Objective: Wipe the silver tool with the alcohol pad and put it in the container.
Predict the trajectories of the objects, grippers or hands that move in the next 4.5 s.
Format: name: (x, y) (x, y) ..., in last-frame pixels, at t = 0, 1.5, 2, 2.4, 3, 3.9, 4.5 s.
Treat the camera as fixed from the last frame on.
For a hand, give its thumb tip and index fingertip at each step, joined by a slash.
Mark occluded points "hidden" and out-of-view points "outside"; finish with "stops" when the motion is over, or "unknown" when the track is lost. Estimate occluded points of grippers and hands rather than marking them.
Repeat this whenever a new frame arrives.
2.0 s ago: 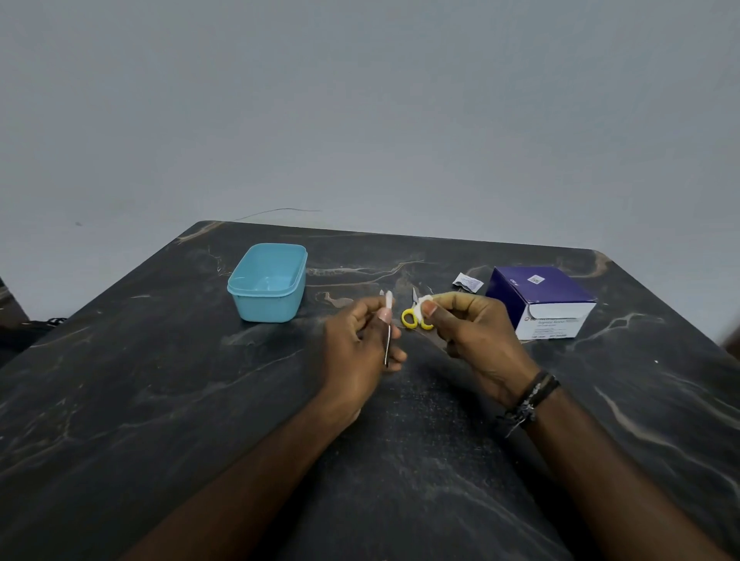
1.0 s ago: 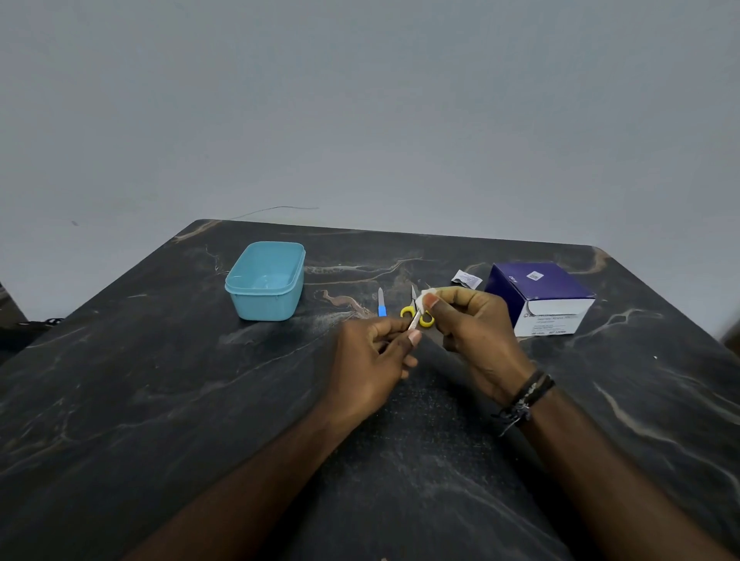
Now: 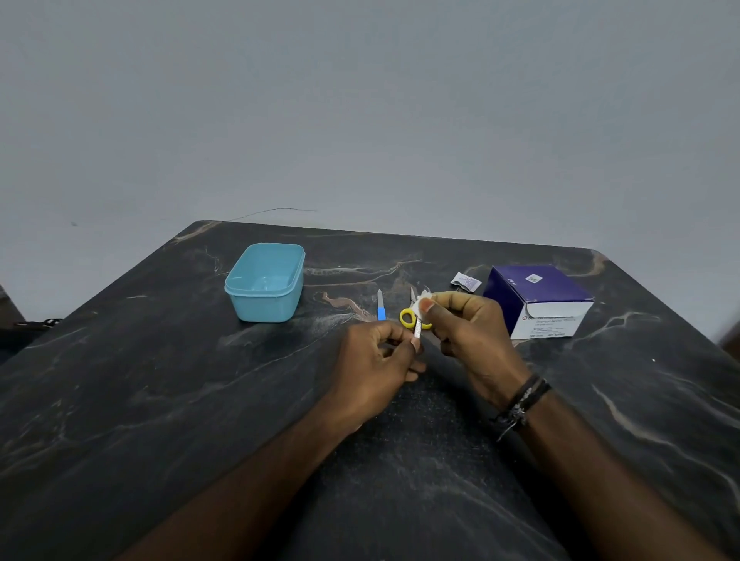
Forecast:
left hand: (411, 339)/(418, 343) (414, 347)/(417, 352) (413, 346)/(416, 351) (409, 339)/(411, 340) (414, 344)/(404, 327) (415, 344)/(409, 336) (416, 343)/(410, 336)
right hand: (423, 302)/(416, 307) (426, 298)/(420, 307) (430, 295)/(423, 303) (422, 302)/(417, 313) (427, 299)/(420, 313) (424, 304)/(423, 324) (427, 299)/(423, 317)

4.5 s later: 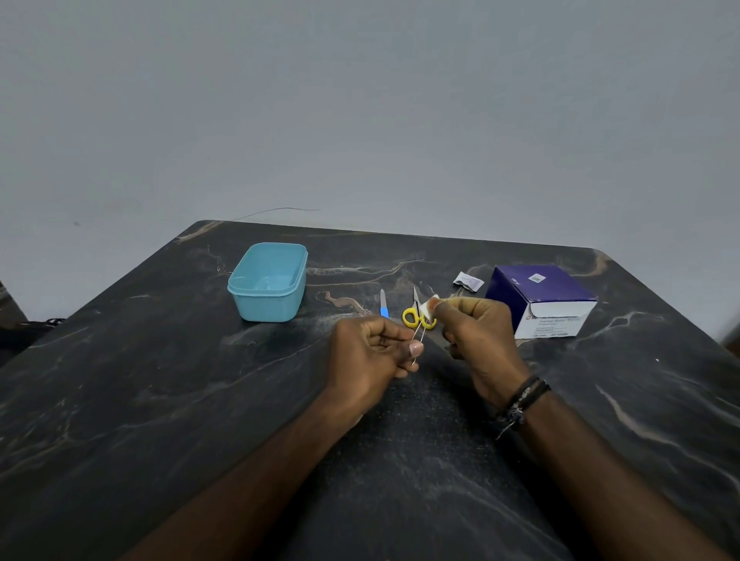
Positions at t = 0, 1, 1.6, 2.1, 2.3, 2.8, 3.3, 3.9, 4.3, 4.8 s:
silver metal tweezers: (417, 337) (417, 337) (416, 333) (423, 322) (417, 331) (416, 326) (385, 303) (381, 312) (397, 328) (401, 325)
white alcohol pad: (428, 308) (433, 305) (423, 315) (434, 298) (425, 305) (430, 308) (405, 318) (423, 307) (406, 330) (401, 335)
left hand: (420, 343)/(413, 336) (415, 345)/(410, 337) (412, 351)/(418, 343) (421, 330)/(423, 337) (423, 341)/(416, 339) (417, 330)/(412, 330) (380, 296)/(384, 307) (377, 296)/(378, 302) (396, 309)/(398, 313) (391, 308)/(404, 304)
right hand: (431, 299)/(427, 316) (435, 296)/(431, 312) (422, 308)/(421, 324) (435, 294)/(429, 305) (429, 297)/(422, 311) (430, 302)/(427, 318) (410, 316)/(405, 328) (426, 304)/(423, 316) (407, 322)/(405, 331) (401, 324)/(400, 336)

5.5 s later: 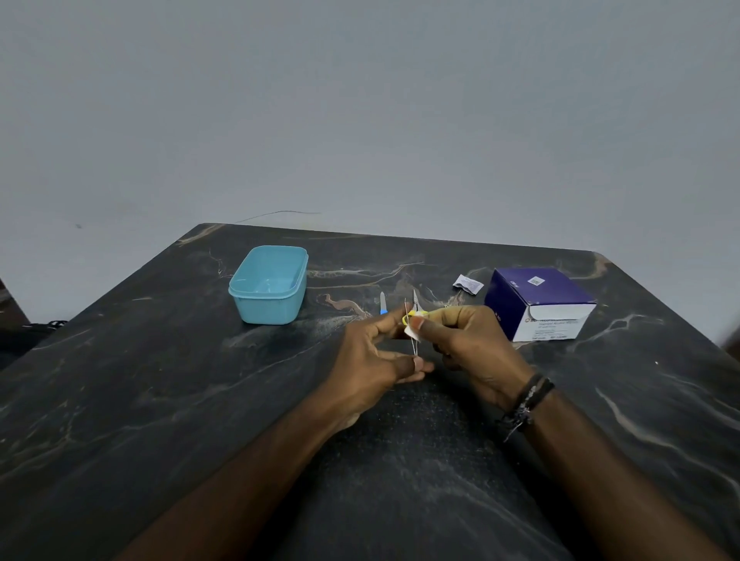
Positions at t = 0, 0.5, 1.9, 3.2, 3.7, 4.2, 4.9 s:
silver metal tweezers: (413, 338) (418, 343) (401, 320) (418, 341) (419, 341) (415, 341) (412, 329)
white alcohol pad: (412, 330) (417, 331) (406, 334) (426, 311) (432, 306) (421, 315) (432, 306)
left hand: (425, 366)/(424, 308) (429, 372)/(415, 307) (416, 353)/(387, 310) (422, 370)/(414, 334) (421, 369)/(416, 335) (417, 367)/(408, 334) (411, 357)/(403, 334)
right hand: (415, 319)/(412, 332) (417, 319)/(420, 337) (403, 330)/(403, 337) (422, 309)/(419, 318) (431, 302)/(425, 311) (422, 312)/(417, 320) (428, 300)/(426, 307)

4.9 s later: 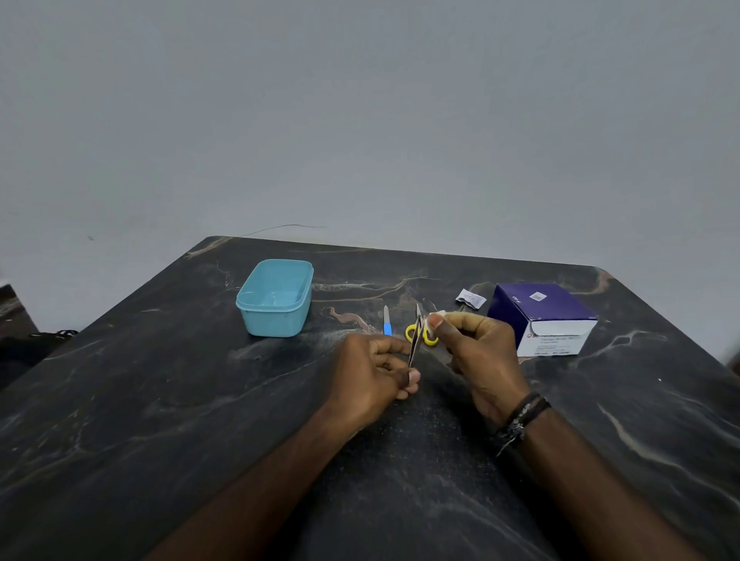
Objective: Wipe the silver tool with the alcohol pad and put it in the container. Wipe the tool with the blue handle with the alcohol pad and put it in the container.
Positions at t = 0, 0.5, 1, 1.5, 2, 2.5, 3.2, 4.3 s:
silver metal tweezers: (415, 344) (347, 244) (285, 289) (291, 300) stops
blue-handled nail file: (387, 323) (387, 323) (387, 323) (387, 323) (387, 323) (392, 315) (403, 302) (425, 321)
left hand: (414, 371)/(406, 348) (346, 266)/(342, 276) (270, 303)/(249, 277) (274, 300)/(255, 271) (384, 300)/(375, 306) (390, 326)/(381, 329) (401, 323)/(396, 330) (416, 349)/(409, 342)

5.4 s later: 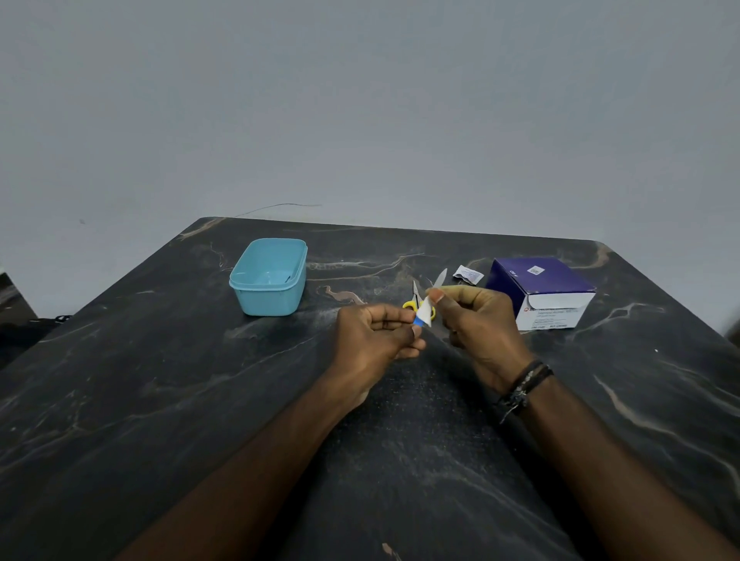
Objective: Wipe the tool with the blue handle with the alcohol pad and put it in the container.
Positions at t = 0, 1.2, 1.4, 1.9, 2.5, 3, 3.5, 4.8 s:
white alcohol pad: (425, 310) (429, 299) (433, 303) (419, 295) (434, 296) stops
right hand: (434, 289)/(427, 299) (434, 297)/(441, 292) (434, 299)/(434, 296) (424, 298)/(414, 304) (436, 286)/(429, 295) (435, 285)/(430, 297) (431, 289)/(429, 295) (429, 293)/(427, 306)

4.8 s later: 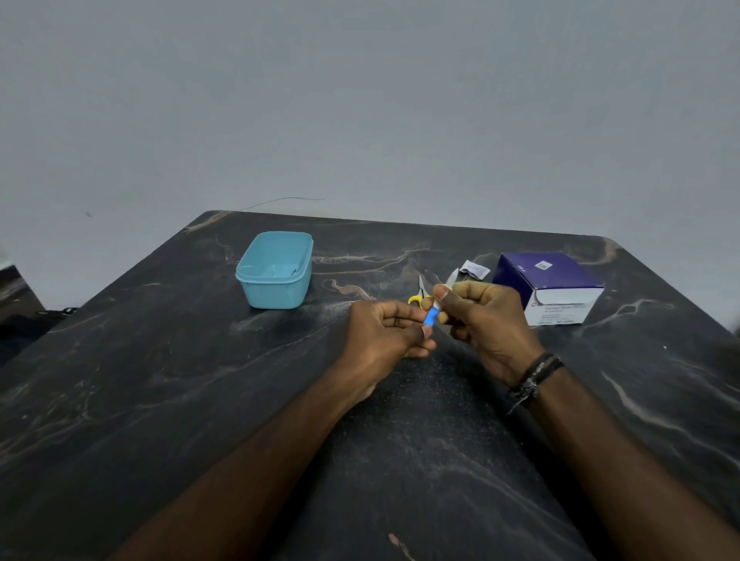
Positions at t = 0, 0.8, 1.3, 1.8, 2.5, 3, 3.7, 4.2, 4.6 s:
white alcohol pad: (439, 295) (455, 281) (461, 276) (456, 280) (463, 275) (450, 285) (436, 290) (467, 276) (448, 283)
blue-handled nail file: (442, 298) (444, 301) (447, 301) (444, 302) (445, 302) (435, 287) (429, 286) (436, 293) (390, 314)
left hand: (429, 330)/(425, 319) (428, 331)/(426, 319) (429, 332)/(426, 320) (429, 332)/(426, 320) (429, 332)/(426, 319) (425, 321)/(414, 312) (427, 317)/(411, 309) (420, 316)/(412, 305) (386, 283)/(394, 269)
right hand: (436, 287)/(434, 300) (452, 273)/(446, 282) (460, 268)/(454, 276) (456, 273)/(448, 281) (464, 264)/(453, 279) (456, 272)/(445, 286) (443, 277)/(429, 288) (475, 261)/(458, 272) (454, 270)/(439, 276)

